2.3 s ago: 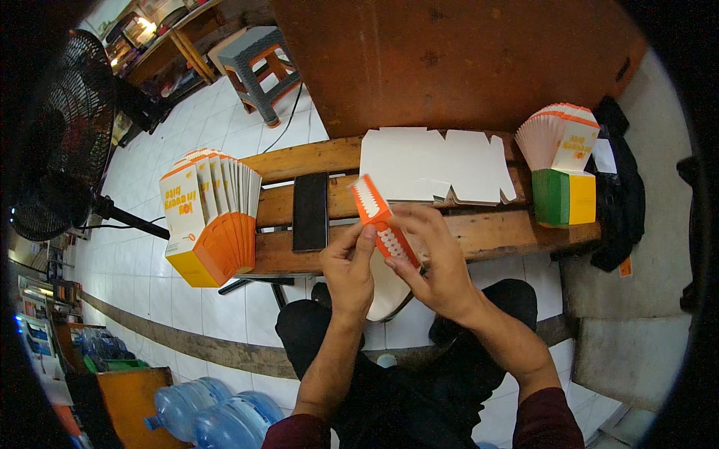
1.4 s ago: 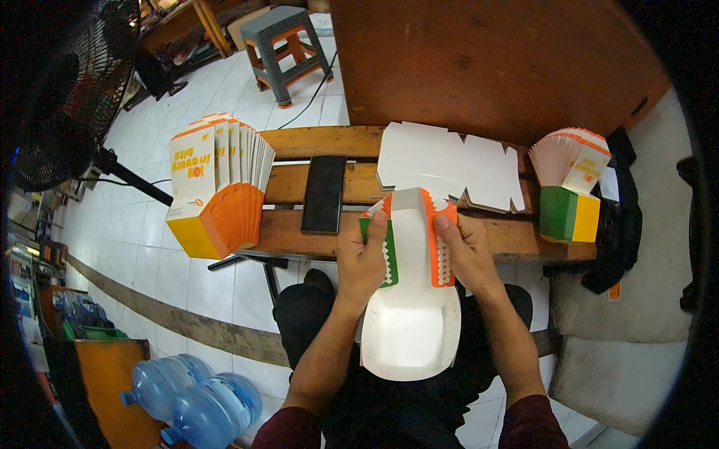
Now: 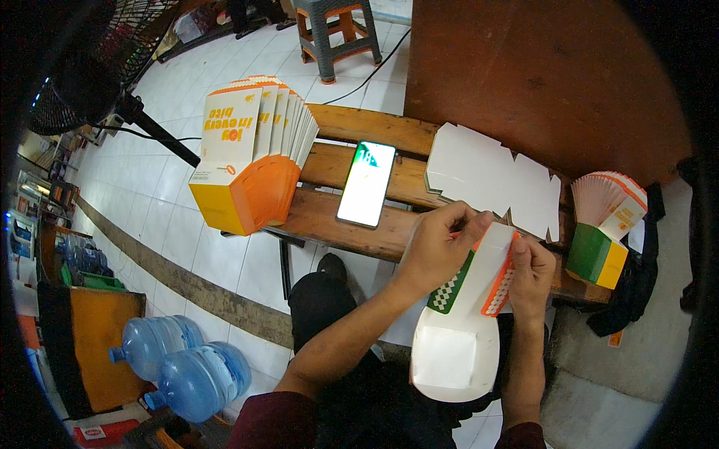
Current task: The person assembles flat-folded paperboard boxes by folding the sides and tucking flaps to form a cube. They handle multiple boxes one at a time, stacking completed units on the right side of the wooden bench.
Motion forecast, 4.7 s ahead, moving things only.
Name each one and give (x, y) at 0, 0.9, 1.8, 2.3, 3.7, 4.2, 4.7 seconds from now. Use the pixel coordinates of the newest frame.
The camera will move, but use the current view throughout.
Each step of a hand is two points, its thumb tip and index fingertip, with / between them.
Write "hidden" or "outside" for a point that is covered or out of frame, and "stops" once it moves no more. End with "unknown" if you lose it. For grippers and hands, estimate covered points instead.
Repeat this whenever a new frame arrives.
printed paperboard food box: (466, 311) (468, 274) (477, 275) (615, 244) stops
printed paperboard food box: (494, 180) (494, 180) (494, 180) (494, 180) (493, 180) (518, 219) (492, 229)
left hand: (487, 217)/(479, 232) (459, 199)/(457, 221) (478, 233)/(480, 225) (489, 244)/(493, 218) (460, 235)/(467, 226) (476, 228)/(477, 218) (472, 221)/(474, 206)
right hand: (515, 239)/(506, 257) (509, 237)/(493, 249) (508, 286)/(482, 256) (606, 259)/(635, 249) (477, 177)/(476, 168) (514, 208)/(521, 201) (489, 234)/(495, 229)

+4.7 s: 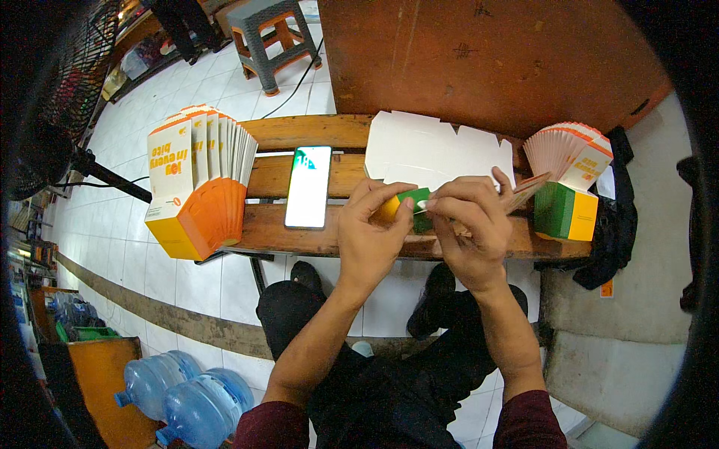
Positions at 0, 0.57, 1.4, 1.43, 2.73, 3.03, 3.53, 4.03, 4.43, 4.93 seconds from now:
printed paperboard food box: (433, 207) (408, 220) (413, 218) (418, 227) (379, 219) (372, 214) (372, 208) (368, 201) (368, 199) (376, 204)
left hand: (409, 203)/(409, 188) (403, 221)/(420, 202) (400, 221)/(358, 177) (398, 222)/(355, 180) (404, 214)/(401, 199) (405, 213)/(402, 199) (407, 217)/(407, 200) stops
right hand: (427, 213)/(429, 206) (427, 222)/(426, 208) (431, 240)/(427, 210) (434, 239)/(431, 216) (428, 215)/(430, 211) (426, 216)/(426, 210) stops

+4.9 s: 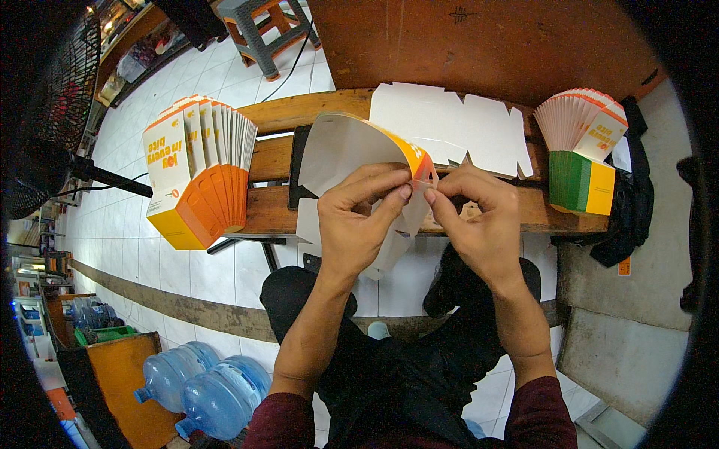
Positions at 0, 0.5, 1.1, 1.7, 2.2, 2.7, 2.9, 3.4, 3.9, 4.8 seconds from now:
printed paperboard food box: (365, 174) (359, 173) (399, 170) (328, 141) (353, 136) (348, 180) (347, 176) (331, 154) (385, 125) (417, 253)
left hand: (406, 192)/(409, 172) (410, 187)/(410, 163) (373, 201)/(381, 157) (354, 161)/(341, 146) (387, 183)/(390, 165) (419, 198)/(395, 173) (418, 193)/(395, 170) (388, 196)/(371, 169) (365, 187)/(369, 164) (401, 244)/(396, 232)
right hand: (431, 192)/(434, 192) (420, 191)/(421, 179) (487, 157)/(483, 128) (441, 195)/(433, 158) (445, 189)/(447, 179) (435, 186)/(438, 179) (436, 186)/(439, 180) (425, 205)/(408, 160) (459, 154)/(458, 120) (443, 247)/(436, 217)

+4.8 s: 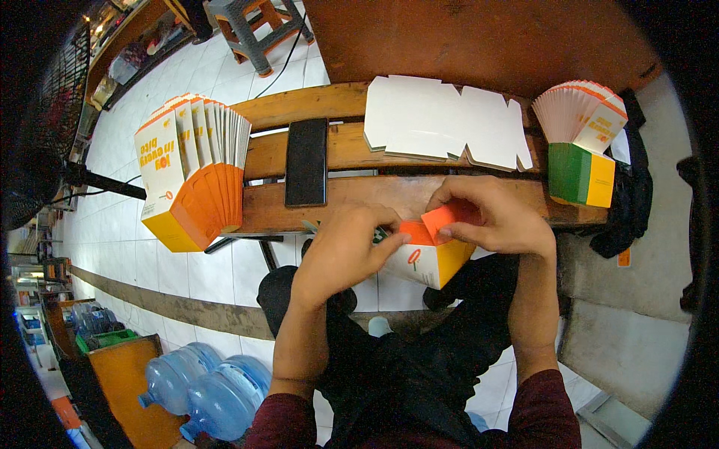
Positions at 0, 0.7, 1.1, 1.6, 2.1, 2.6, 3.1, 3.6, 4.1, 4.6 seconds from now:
printed paperboard food box: (418, 249) (405, 260) (408, 264) (405, 267) (407, 269) (410, 280) (424, 287) (427, 275) (440, 237) (448, 184)
left hand: (401, 240)/(396, 228) (400, 241)/(402, 232) (407, 239)/(409, 226) (403, 241)/(405, 231) (402, 237)/(404, 223) (406, 248)/(414, 206) (395, 256)/(406, 223) (389, 240)/(383, 227) (424, 235)/(422, 215) (397, 183)/(394, 171)
right hand: (444, 242)/(437, 212) (421, 244)/(419, 234) (432, 243)/(432, 232) (430, 247)/(427, 239) (428, 241)/(423, 231) (427, 254)/(418, 235) (426, 260)/(420, 243) (451, 227)/(446, 225) (453, 217)/(463, 203) (448, 217)/(447, 210)

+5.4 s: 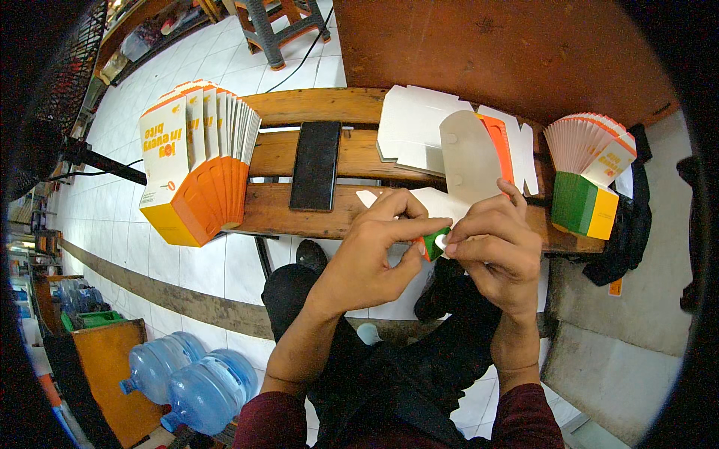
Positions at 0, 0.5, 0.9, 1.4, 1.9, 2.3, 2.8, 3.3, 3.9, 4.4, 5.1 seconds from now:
printed paperboard food box: (455, 196) (449, 195) (448, 197) (456, 197) (461, 197) (454, 191) (441, 174) (453, 206) (461, 210) (460, 273) (416, 247)
left hand: (416, 253)/(445, 225) (416, 254)/(441, 233) (414, 254)/(435, 237) (422, 247)/(436, 236) (422, 247)/(435, 238) (422, 244)/(431, 233) (420, 245)/(434, 232) (416, 256)/(434, 243) (428, 260)/(443, 242) (422, 261)/(409, 236) (408, 221)/(407, 205)
right hand: (451, 255)/(452, 255) (439, 253)/(447, 248) (435, 253)/(443, 248) (444, 249)/(453, 243) (446, 246)/(453, 241) (451, 247)/(460, 240) (448, 246)/(455, 242) (446, 264)/(455, 262) (445, 259)/(453, 239) (502, 280)/(538, 208) (463, 234)/(462, 225)

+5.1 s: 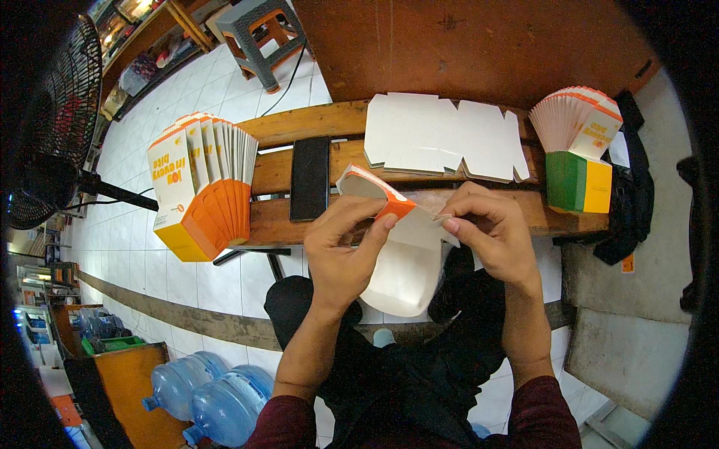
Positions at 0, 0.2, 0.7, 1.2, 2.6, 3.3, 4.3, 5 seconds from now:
printed paperboard food box: (401, 241) (402, 244) (392, 232) (378, 220) (388, 219) (408, 263) (404, 208) (648, 216)
left hand: (390, 217)/(387, 203) (389, 213)/(387, 199) (412, 211)/(406, 191) (406, 213)/(402, 186) (407, 237)/(414, 207) (365, 183)/(382, 184) (347, 185)/(356, 187) (399, 213)/(405, 182)
right hand: (445, 224)/(444, 216) (446, 215)/(449, 209) (425, 208)/(427, 202) (418, 212)/(421, 206) (424, 202)/(417, 190) (425, 189)/(416, 204) (445, 181)/(415, 184) (639, 253)/(648, 233)

